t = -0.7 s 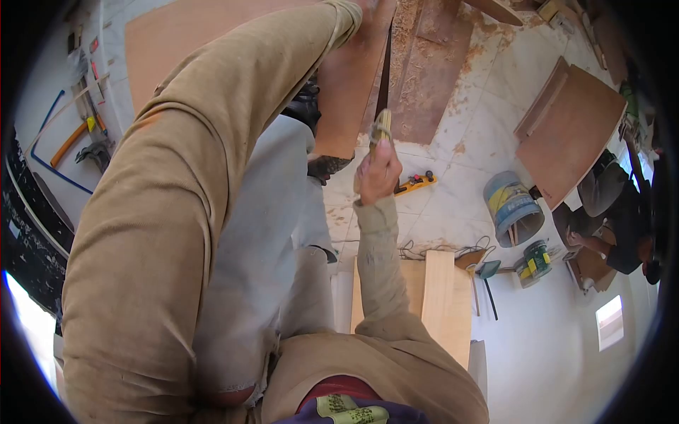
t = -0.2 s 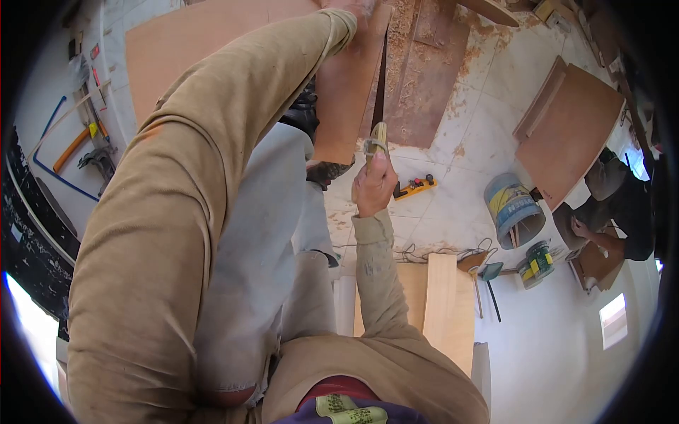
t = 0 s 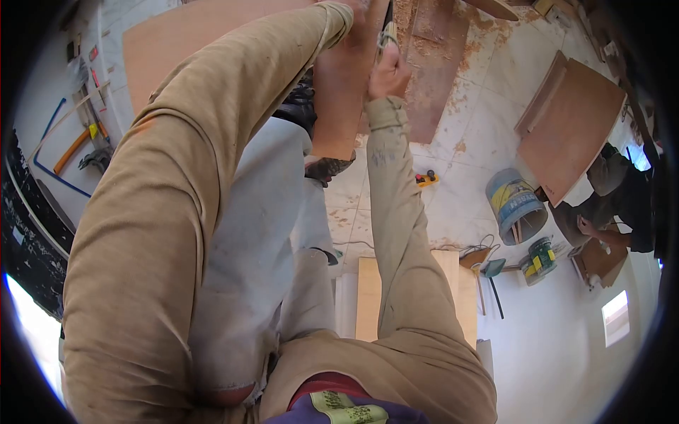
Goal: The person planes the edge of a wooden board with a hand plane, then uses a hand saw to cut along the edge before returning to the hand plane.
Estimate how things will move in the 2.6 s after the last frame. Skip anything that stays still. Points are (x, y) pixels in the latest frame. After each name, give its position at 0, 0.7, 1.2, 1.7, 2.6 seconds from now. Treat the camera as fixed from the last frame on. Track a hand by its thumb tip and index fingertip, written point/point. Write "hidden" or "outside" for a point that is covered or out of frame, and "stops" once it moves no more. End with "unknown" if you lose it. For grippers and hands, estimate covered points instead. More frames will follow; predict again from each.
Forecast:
hand saw with pale handle: (388, 20) (377, 90) (389, 17) (389, 14) (380, 64)
right hand: (386, 58)/(376, 63) (380, 119)/(366, 115) (392, 39)/(378, 40) (388, 44)/(378, 47) (383, 92)/(377, 85)

